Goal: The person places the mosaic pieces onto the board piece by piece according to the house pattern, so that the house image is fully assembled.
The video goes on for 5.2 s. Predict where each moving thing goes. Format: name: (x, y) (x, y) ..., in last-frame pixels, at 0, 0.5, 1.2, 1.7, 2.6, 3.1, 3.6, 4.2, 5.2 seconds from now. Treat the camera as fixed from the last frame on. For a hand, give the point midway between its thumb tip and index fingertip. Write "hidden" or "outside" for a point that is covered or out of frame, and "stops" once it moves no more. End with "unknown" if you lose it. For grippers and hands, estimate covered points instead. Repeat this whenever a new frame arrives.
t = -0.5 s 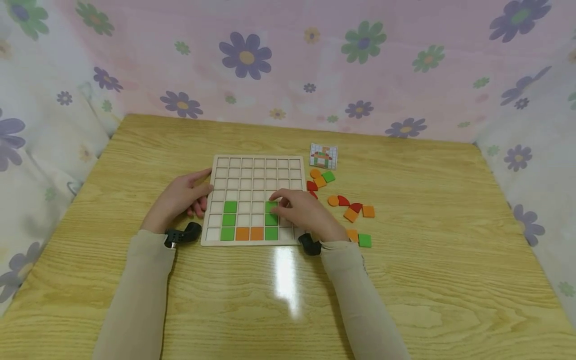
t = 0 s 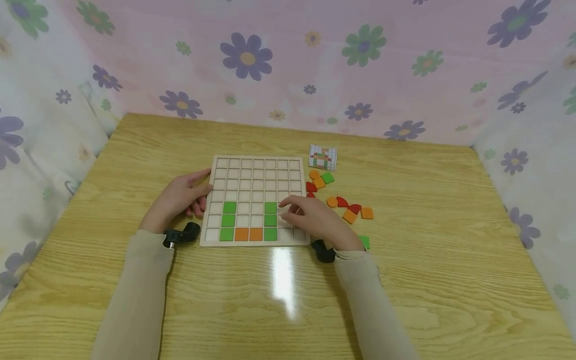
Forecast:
orange square tile: (351, 236) (351, 236) (351, 236) (350, 238) (352, 238) (342, 228) (323, 223) (298, 211) (270, 204)
right hand: (285, 213) (307, 221) (346, 228) (353, 239) (358, 239) (343, 231) (326, 226) (301, 212) (274, 204)

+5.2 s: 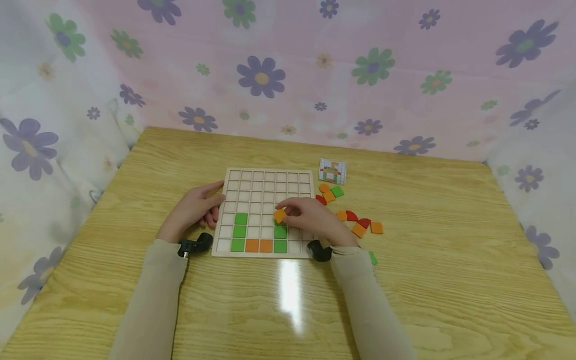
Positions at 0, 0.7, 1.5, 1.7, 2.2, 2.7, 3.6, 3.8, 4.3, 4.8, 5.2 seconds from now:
orange square tile: (280, 215) (261, 209) (245, 205) stops
right hand: (284, 215) (266, 209) (250, 203) (250, 204) (249, 206) (249, 205) (249, 207) (257, 209) (298, 213) (319, 212) (328, 212)

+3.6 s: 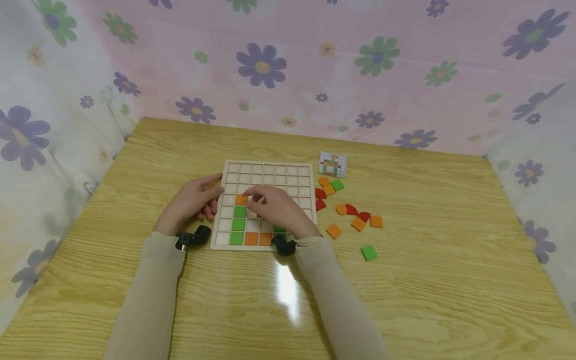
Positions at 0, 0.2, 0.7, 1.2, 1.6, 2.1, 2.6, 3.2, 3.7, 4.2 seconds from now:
orange square tile: (334, 231) (334, 231) (334, 231) (334, 231) (334, 231) (334, 231) (333, 231) (334, 229) (336, 220) (317, 210)
right hand: (248, 201) (257, 203) (298, 207) (319, 207) (328, 206) (335, 214) (339, 224) (339, 231) (337, 222) (316, 207)

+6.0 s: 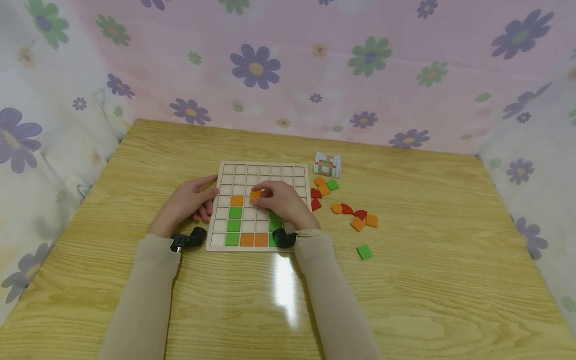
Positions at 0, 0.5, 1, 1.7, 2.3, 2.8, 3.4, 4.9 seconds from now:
right hand: (257, 198) (253, 200) (253, 201) (253, 199) (271, 207) (291, 214) (322, 214) (359, 223)

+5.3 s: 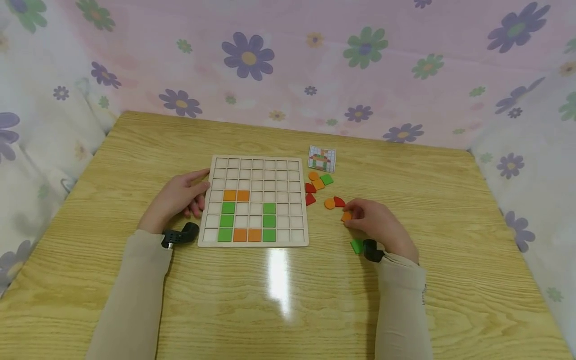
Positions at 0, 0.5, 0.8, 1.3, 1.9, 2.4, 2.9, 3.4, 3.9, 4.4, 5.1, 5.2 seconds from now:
orange square tile: (347, 216) (345, 217) (345, 217) (341, 217) (322, 205) (293, 201) (273, 198) (263, 194) (259, 195) stops
right hand: (350, 218) (350, 218) (348, 218) (345, 217) (323, 204) (295, 201) (277, 197) (268, 193) stops

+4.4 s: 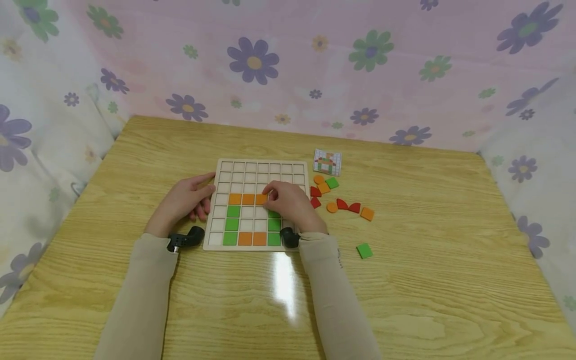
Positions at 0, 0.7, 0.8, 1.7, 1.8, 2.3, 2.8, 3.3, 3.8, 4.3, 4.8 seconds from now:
right hand: (268, 201) (269, 198) (270, 198) (301, 211) (305, 210) (325, 205) (347, 201) (362, 200) (368, 206) (372, 213) (375, 208)

